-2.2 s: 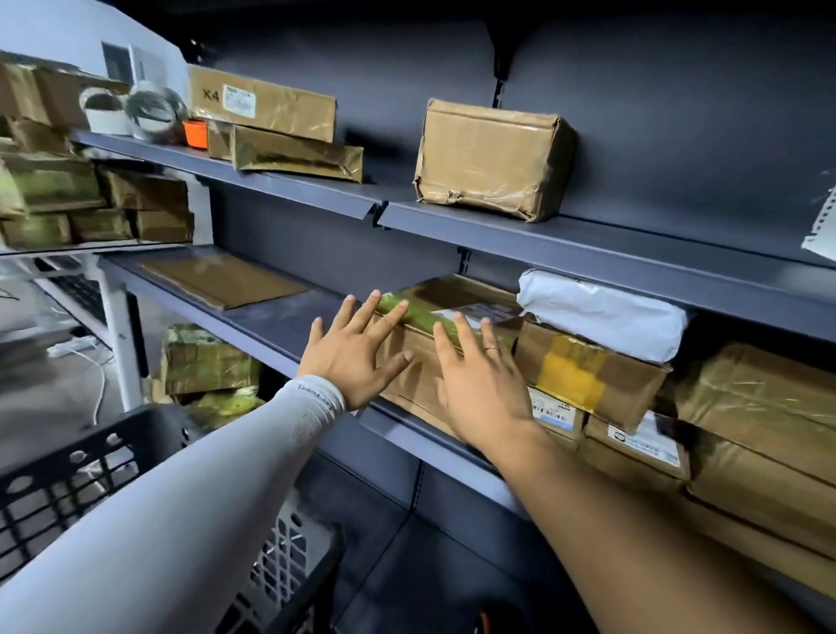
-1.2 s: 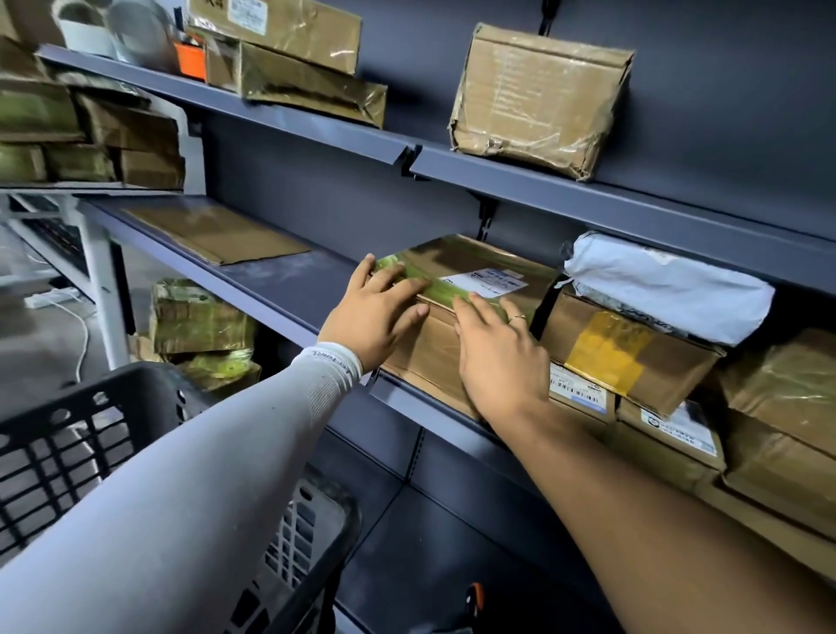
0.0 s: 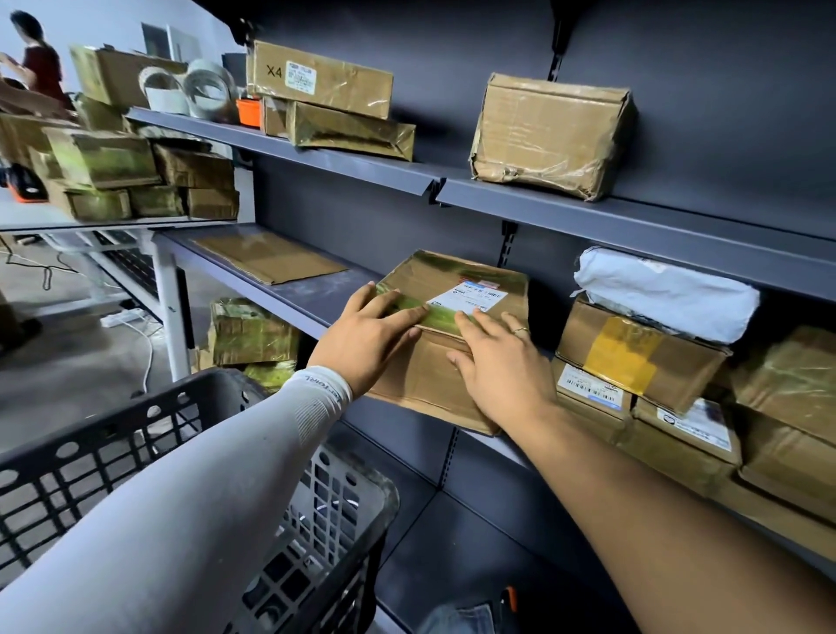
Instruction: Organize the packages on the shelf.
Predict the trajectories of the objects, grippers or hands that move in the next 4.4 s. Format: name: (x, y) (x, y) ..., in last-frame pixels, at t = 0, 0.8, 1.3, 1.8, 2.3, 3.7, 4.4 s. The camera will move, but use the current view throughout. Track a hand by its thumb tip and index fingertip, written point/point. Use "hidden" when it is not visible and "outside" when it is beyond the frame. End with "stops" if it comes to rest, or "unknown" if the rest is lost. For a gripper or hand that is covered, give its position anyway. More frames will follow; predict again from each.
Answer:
large cardboard box with green tape: (441, 337) (305, 327) (114, 194) outside outside outside (813, 134)
left hand: (414, 328)/(418, 314) (245, 334)/(263, 298) outside/(5, 121) outside outside outside (777, 108)/(784, 12)
right hand: (452, 351)/(459, 312) (320, 342)/(323, 297) (161, 205)/(156, 123) (592, 3)/outside outside outside (788, 197)/outside

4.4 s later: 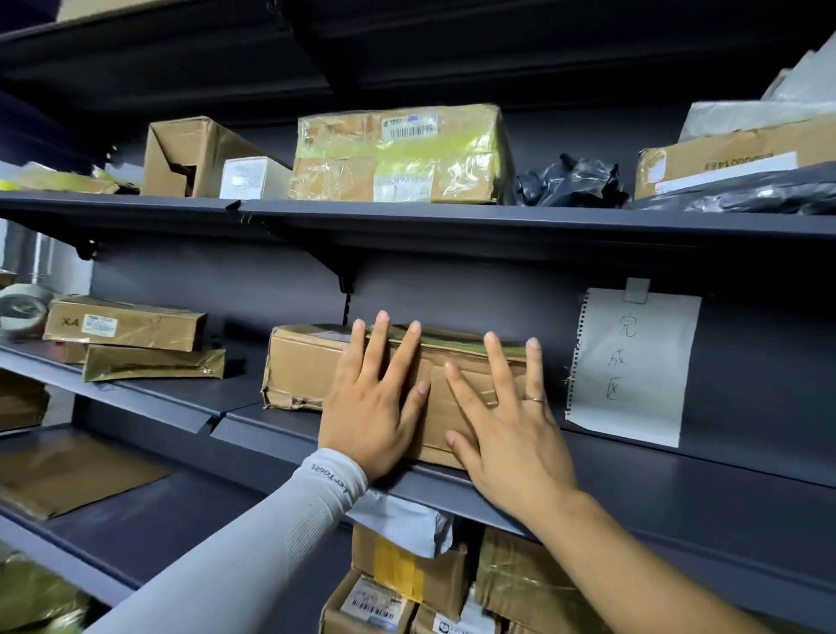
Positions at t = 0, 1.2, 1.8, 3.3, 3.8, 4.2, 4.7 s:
large cardboard box with green tape: (444, 396) (421, 393) (426, 399) stops
pale blue mailer with 950 label: (402, 523) (402, 523) (402, 523) (387, 526) (372, 556) (365, 576) outside
left hand: (421, 380)/(409, 327) (402, 410)/(382, 360) (392, 483)/(376, 426) (291, 513)/(336, 512) (289, 550)/(313, 557) (282, 613)/(297, 612) outside
right hand: (448, 434)/(456, 360) (436, 440)/(441, 393) (433, 479)/(445, 431) (392, 619)/(408, 548) (391, 598)/outside outside outside

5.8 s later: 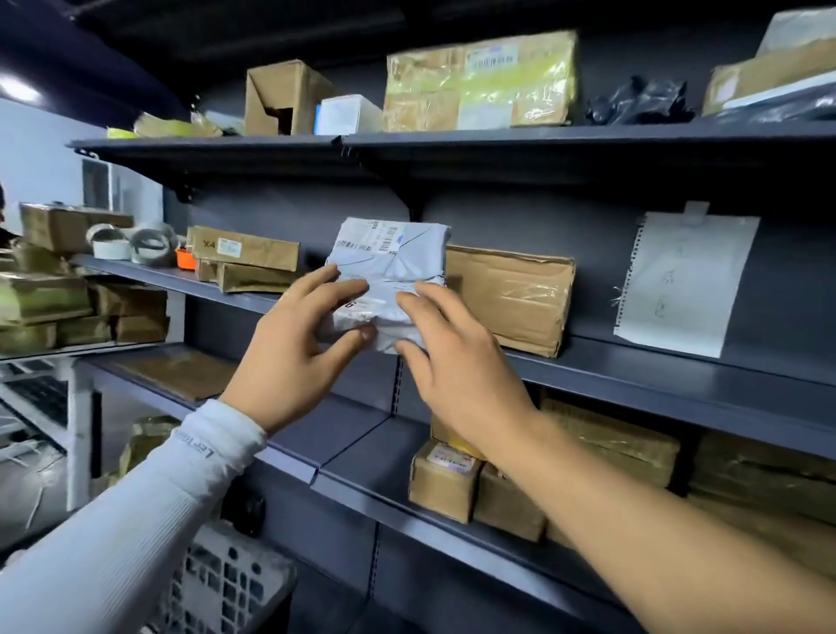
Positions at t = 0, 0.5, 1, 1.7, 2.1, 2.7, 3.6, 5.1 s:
pale blue mailer with 950 label: (385, 277) (367, 215) (388, 223) (391, 235) (402, 239) stops
gray mailer with black print: (455, 383) (455, 383) (455, 383) (455, 383) hidden hidden hidden (483, 384)
left hand: (365, 332)/(364, 287) (335, 240)/(331, 206) (357, 226)/(357, 196) (380, 265)/(384, 242) (390, 272)/(394, 246) (390, 281)/(393, 251) (371, 305)/(365, 277) (462, 404)/(463, 359)
right hand: (401, 347)/(406, 301) (375, 241)/(374, 220) (394, 252)/(376, 212) (385, 289)/(393, 246) (385, 294)/(387, 256) (387, 293)/(398, 267) (385, 305)/(396, 268) (481, 433)/(500, 389)

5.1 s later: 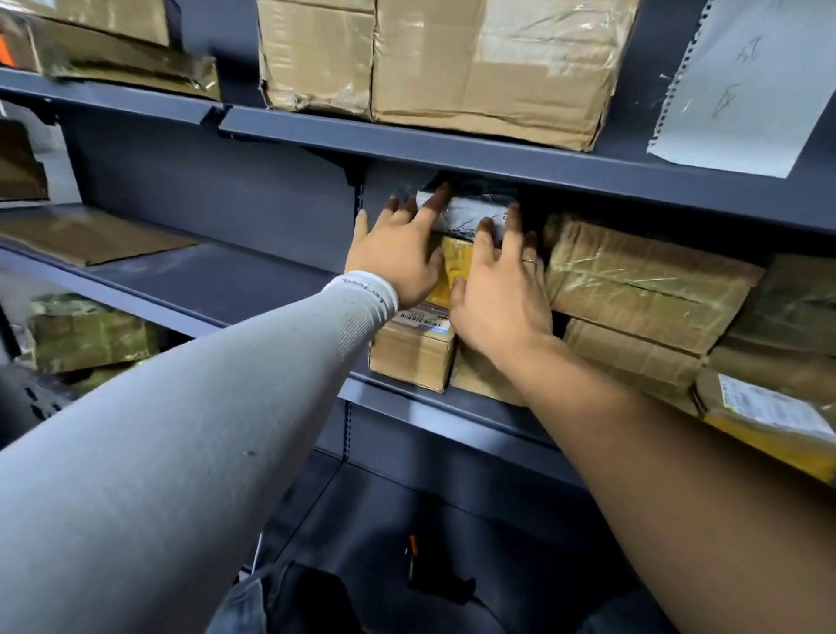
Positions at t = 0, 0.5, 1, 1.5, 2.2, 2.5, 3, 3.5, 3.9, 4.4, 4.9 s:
gray mailer with black print: (466, 216) (443, 223) (400, 228) (276, 231) outside outside outside outside outside outside outside
left hand: (437, 246)/(439, 180) (407, 261)/(415, 203) (353, 266)/(358, 246) (255, 309)/(245, 224) outside outside outside outside outside outside outside
right hand: (462, 283)/(491, 222) (448, 295)/(467, 232) (433, 276)/(427, 217) (320, 290)/(290, 236) (106, 114)/(37, 13) (231, 2)/outside outside outside outside outside outside

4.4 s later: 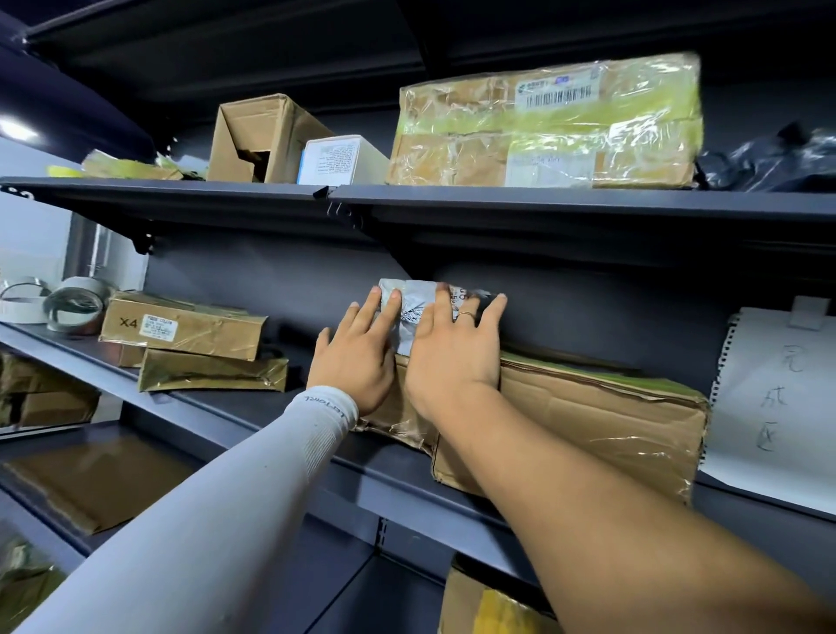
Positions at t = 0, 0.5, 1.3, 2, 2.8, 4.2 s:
cardboard box with yellow tape stripe: (496, 601) (496, 601) (496, 601) (496, 601) (506, 609) outside
left hand: (386, 341)/(393, 290) (380, 371)/(381, 319) (421, 607)/(406, 514) outside/(482, 593) outside/(479, 584) outside
right hand: (422, 343)/(433, 293) (385, 363)/(399, 304) outside/(443, 538) outside/(541, 627) outside/(530, 589) outside

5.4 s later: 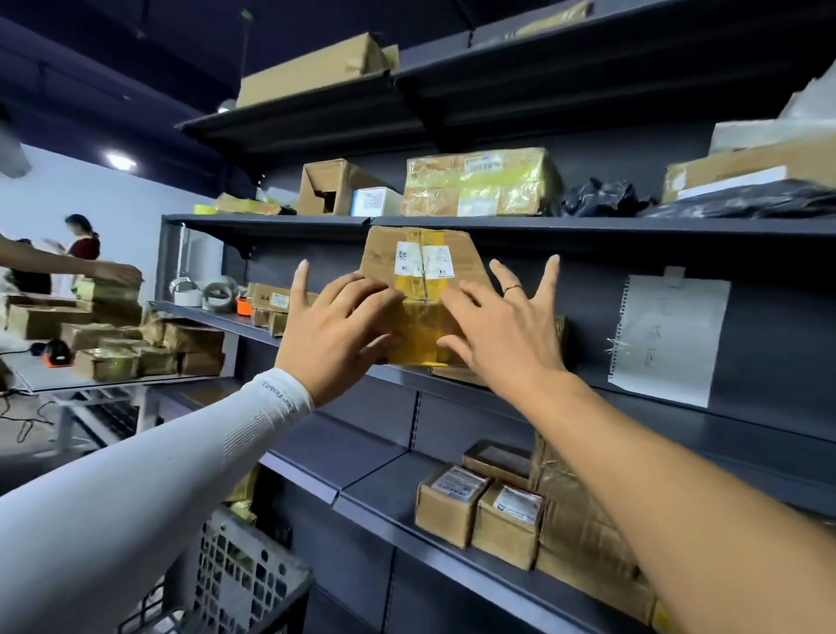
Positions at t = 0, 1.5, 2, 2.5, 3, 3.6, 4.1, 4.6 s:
cardboard box with yellow tape stripe: (422, 298) (514, 286) (497, 279) (497, 279) (497, 279) (497, 279) (497, 279) hidden
left hand: (392, 329)/(390, 290) (483, 282)/(489, 249) (486, 323)/(483, 293) (486, 332)/(474, 300) (486, 335)/(472, 301) (467, 438)/(461, 397) (448, 520)/(439, 466) (439, 510)/(438, 470)
right hand: (439, 341)/(449, 302) (528, 299)/(540, 281) (503, 334)/(515, 295) (498, 335)/(512, 304) (496, 335)/(511, 298) (491, 443)/(460, 403) (463, 521)/(468, 478) (447, 511)/(457, 475)

